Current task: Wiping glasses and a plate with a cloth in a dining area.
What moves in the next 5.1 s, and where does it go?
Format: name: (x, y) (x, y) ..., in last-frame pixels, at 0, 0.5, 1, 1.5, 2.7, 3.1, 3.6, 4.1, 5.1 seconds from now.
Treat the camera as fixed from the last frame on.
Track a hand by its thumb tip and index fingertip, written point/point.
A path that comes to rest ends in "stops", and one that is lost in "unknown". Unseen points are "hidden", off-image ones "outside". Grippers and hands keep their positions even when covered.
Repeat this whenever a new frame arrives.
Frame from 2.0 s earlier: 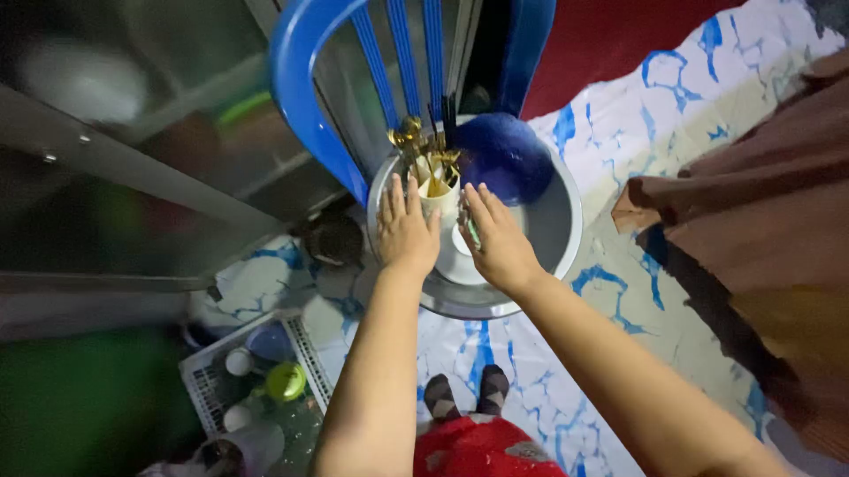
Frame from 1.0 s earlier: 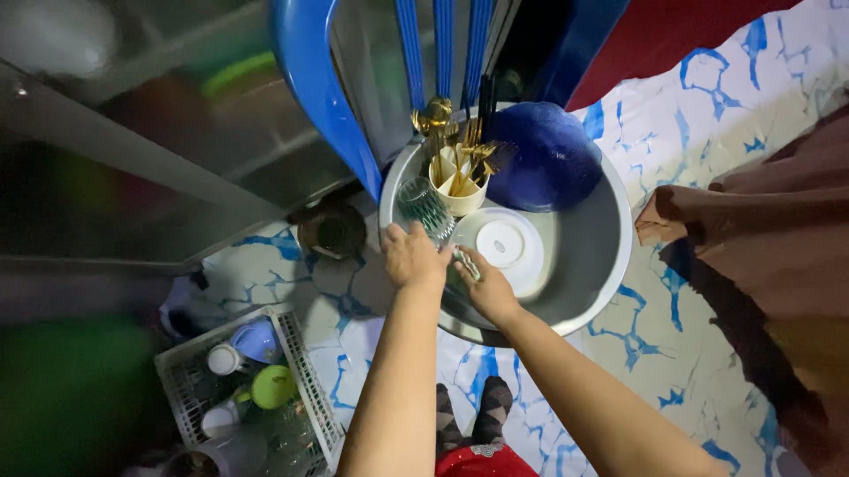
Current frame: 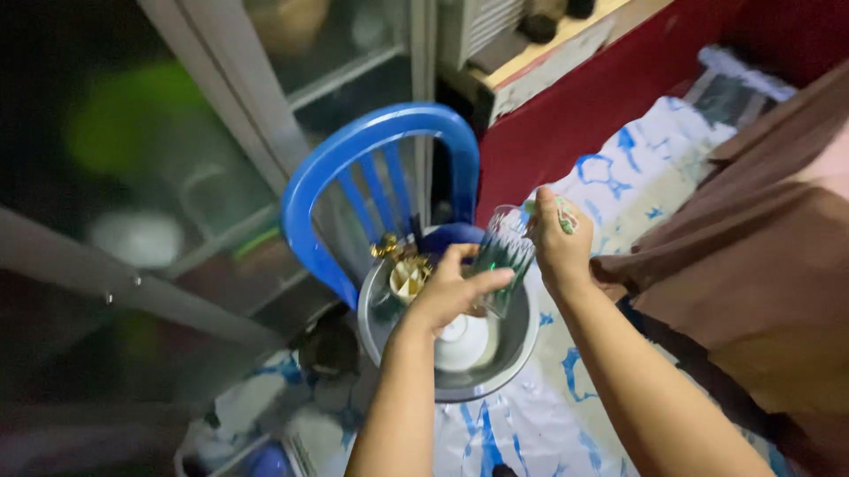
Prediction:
green patterned drinking glass: (503, 258) (611, 183) outside outside outside outside outside outside outside
small green and pink cloth: (557, 217) (712, 129) outside outside outside outside outside outside outside
left hand: (506, 275)/(485, 252) (593, 153)/(614, 155) outside outside outside outside outside outside outside
right hand: (544, 191)/(531, 214) (686, 145)/(743, 58) outside outside outside outside outside outside outside

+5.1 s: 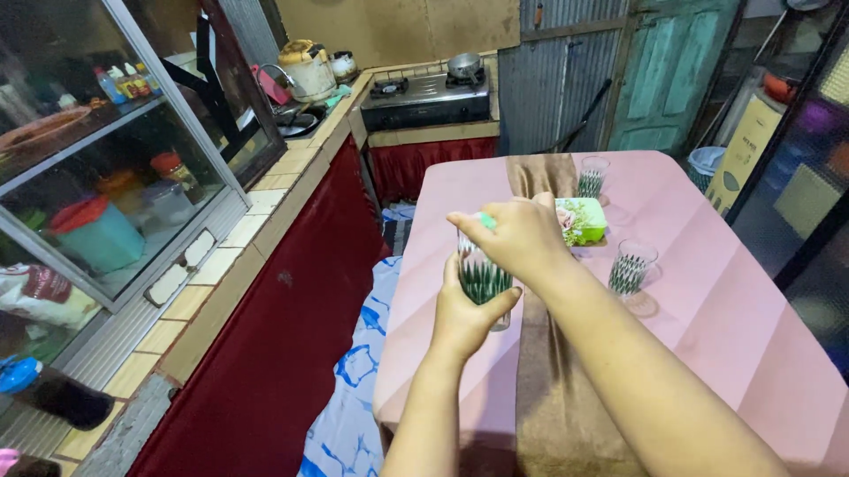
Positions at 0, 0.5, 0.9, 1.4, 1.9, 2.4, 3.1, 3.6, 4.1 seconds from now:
green patterned drinking glass: (484, 276) (503, 279) (504, 272) (507, 282) (503, 261) (490, 251) (507, 265) (490, 266) (463, 264)
small green and pink cloth: (484, 223) (529, 218) (513, 220) (520, 223) (523, 193) (494, 220) (524, 210) (506, 260) (496, 284)
left hand: (515, 294)/(467, 248) (494, 286)/(518, 271) (536, 290)/(499, 256) (532, 285)/(501, 251) (486, 240)/(510, 241) (472, 233)/(497, 224) (484, 246)/(518, 248) (465, 246)/(490, 248) (443, 244)/(475, 246)
right hand: (455, 222)/(489, 231) (509, 202)/(507, 228) (483, 218)/(506, 231) (488, 217)/(506, 235) (518, 208)/(513, 181) (514, 246)/(495, 211) (533, 231)/(524, 202) (524, 278)/(508, 254) (510, 302)/(492, 283)

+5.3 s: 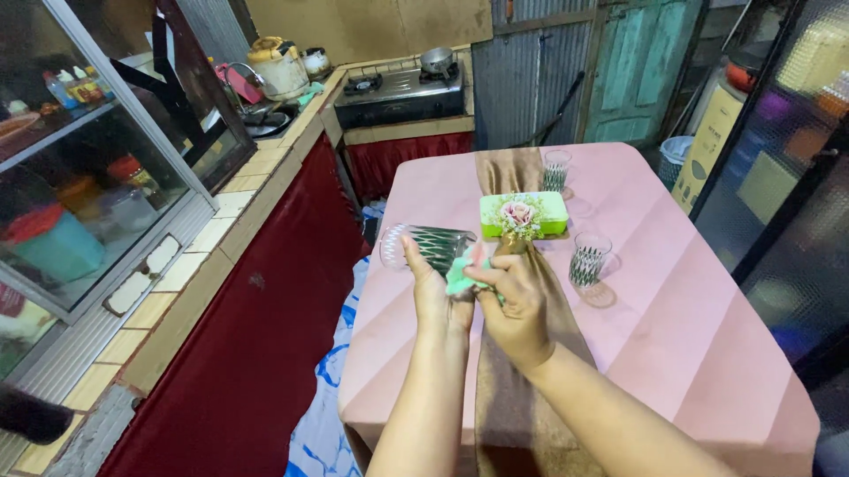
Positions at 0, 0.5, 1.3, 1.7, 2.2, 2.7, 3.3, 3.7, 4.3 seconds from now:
green patterned drinking glass: (428, 249) (435, 251) (471, 282) (460, 288) (470, 273) (458, 280) (395, 279) (342, 292) (346, 305)
small green and pink cloth: (467, 272) (486, 266) (511, 221) (512, 216) (508, 223) (486, 264) (413, 279) (369, 285) (376, 304)
left hand: (403, 240)/(445, 235) (409, 242)/(448, 231) (463, 271)/(478, 252) (458, 283)/(469, 269) (473, 280)/(479, 253) (438, 236)/(447, 239) (337, 256)/(357, 255) (271, 282)/(301, 271) (274, 300)/(304, 283)
right hand: (483, 288)/(472, 272) (495, 285)/(485, 270) (505, 212)/(513, 199) (513, 226)/(513, 208) (503, 220)/(512, 212) (482, 296)/(469, 282) (426, 294)/(401, 275) (389, 302)/(366, 270) (392, 330)/(365, 299)

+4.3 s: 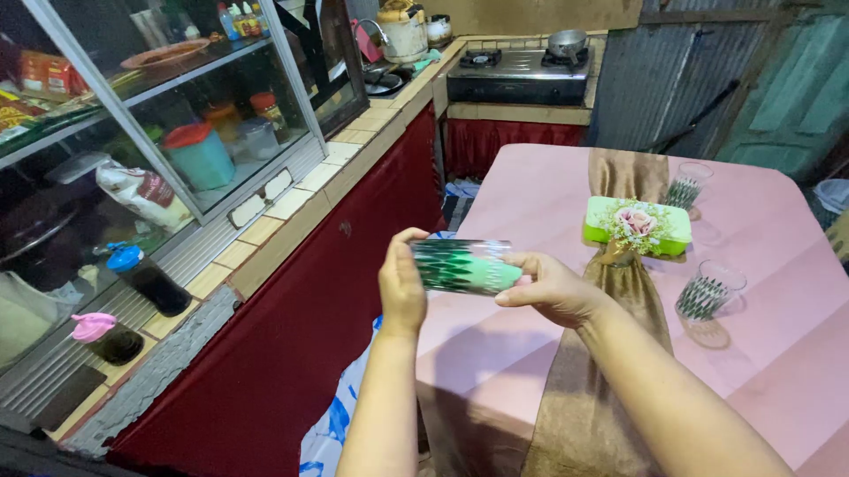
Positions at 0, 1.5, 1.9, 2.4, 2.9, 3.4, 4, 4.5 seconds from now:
green patterned drinking glass: (460, 266) (517, 265) (521, 254) (515, 245) (530, 237) (546, 240) (558, 270) (546, 248)
small green and pink cloth: (488, 273) (522, 267) (542, 260) (549, 250) (557, 240) (571, 235) (610, 205) (561, 267)
left hand: (400, 243)/(424, 235) (471, 240)/(480, 239) (473, 218)/(495, 243) (458, 219)/(475, 219) (471, 217)/(484, 209) (496, 229)/(501, 218) (544, 266)/(556, 250) (540, 247)/(542, 241)
right hand: (500, 302)/(476, 266) (537, 300)/(517, 264) (538, 289)/(528, 259) (563, 281)/(537, 234) (590, 260)/(554, 219) (585, 241)/(578, 221) (650, 185)/(636, 184) (581, 272)/(568, 235)

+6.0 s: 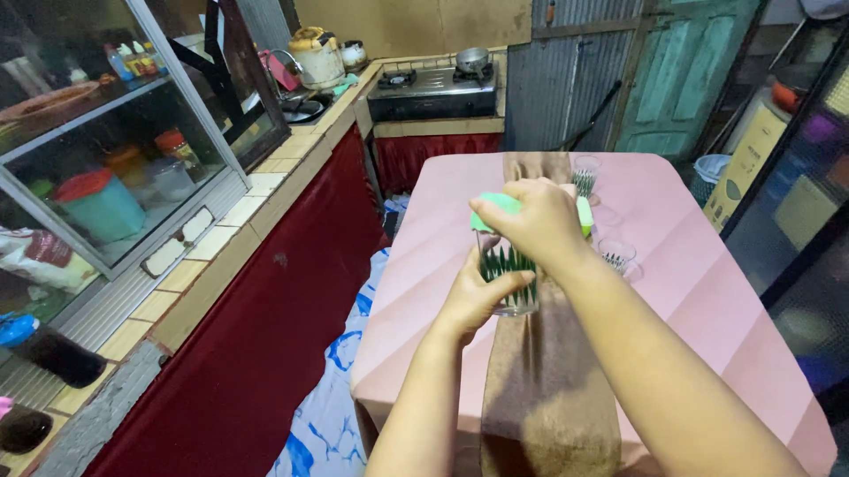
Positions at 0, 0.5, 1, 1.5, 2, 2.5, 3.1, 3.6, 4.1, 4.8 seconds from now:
green patterned drinking glass: (508, 269) (514, 254) (508, 249) (492, 235) (485, 239) (491, 241) (482, 240) (472, 230) (452, 249) (445, 254)
small green and pink cloth: (494, 211) (521, 206) (528, 198) (509, 181) (492, 174) (518, 186) (505, 198) (498, 214) (476, 243) (489, 264)
left hand: (525, 278)/(502, 238) (535, 285)/(489, 236) (494, 255)/(523, 253) (463, 222)/(492, 216) (480, 231)/(484, 221) (479, 236)/(481, 229) (487, 235)/(477, 220) (454, 226)/(455, 202) (436, 231)/(466, 234) (424, 238)/(461, 236)
right hand: (478, 206)/(497, 211) (504, 200)/(522, 216) (515, 190)/(516, 200) (517, 203)/(532, 151) (500, 186)/(515, 137) (519, 202)/(514, 179) (509, 211)/(502, 185) (498, 234)/(503, 198) (483, 267)/(474, 241) (495, 286)/(492, 268)

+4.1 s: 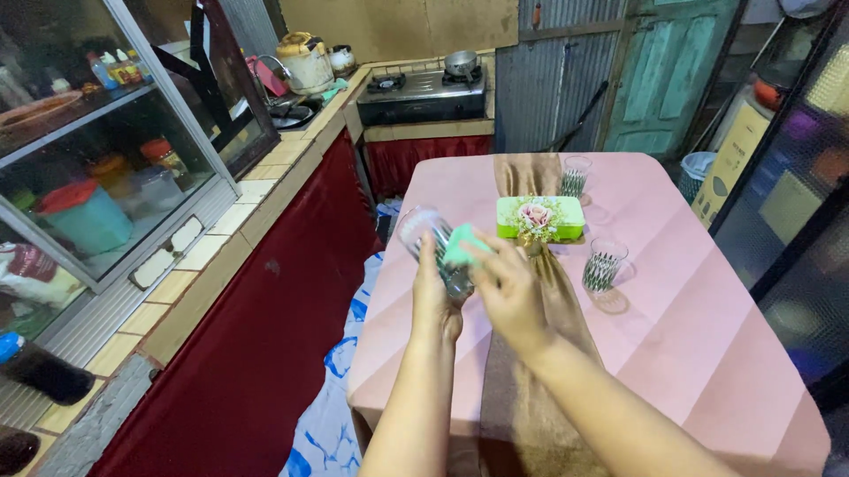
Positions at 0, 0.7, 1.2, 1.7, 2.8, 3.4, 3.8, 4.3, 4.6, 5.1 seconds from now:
green patterned drinking glass: (440, 253) (434, 259) (439, 240) (465, 245) (460, 249) (463, 252) (462, 245) (479, 262) (451, 249) (435, 246)
small green and pink cloth: (464, 246) (478, 267) (467, 247) (493, 230) (486, 239) (496, 253) (496, 263) (494, 208) (484, 291) (472, 260)
left hand: (424, 236)/(455, 237) (412, 243)/(450, 239) (436, 238)/(440, 244) (492, 255)/(463, 233) (468, 256)/(453, 230) (474, 262)/(454, 235) (459, 254)/(440, 236) (481, 263)/(475, 241) (451, 253)/(445, 233) (447, 253)/(426, 232)
right hand: (472, 271)/(462, 245) (485, 289)/(481, 271) (475, 275)/(471, 239) (505, 261)/(499, 237) (495, 258)/(487, 229) (499, 252)/(484, 234) (497, 264)/(486, 241) (506, 226)/(498, 201) (492, 260)/(467, 253) (476, 277)/(468, 256)

